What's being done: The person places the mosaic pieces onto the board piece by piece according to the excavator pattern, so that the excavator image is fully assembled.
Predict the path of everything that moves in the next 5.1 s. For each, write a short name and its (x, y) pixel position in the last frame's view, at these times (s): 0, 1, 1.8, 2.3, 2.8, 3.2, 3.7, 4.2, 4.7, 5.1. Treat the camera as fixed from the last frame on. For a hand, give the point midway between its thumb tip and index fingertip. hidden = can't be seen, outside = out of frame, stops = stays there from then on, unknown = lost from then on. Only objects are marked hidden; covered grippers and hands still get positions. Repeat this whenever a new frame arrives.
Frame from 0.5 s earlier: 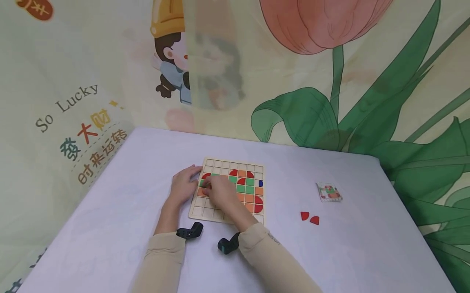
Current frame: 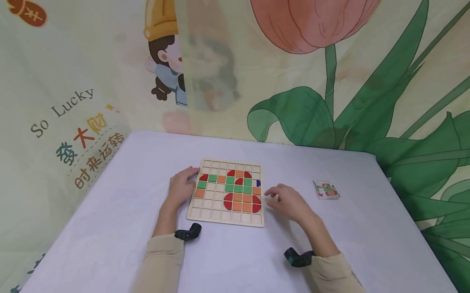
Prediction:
red quarter-circle mosaic piece: (302, 214) (300, 214) (204, 197) (196, 200) stops
red quarter-circle mosaic piece: (312, 221) (312, 221) (312, 221) (312, 221) (312, 221) (312, 221) (312, 221) (312, 221) (309, 219) (247, 204)
right hand: (264, 201) (299, 215) (203, 201) (196, 201) (197, 202) (198, 203) (259, 200) (314, 226) (308, 222) (248, 205)

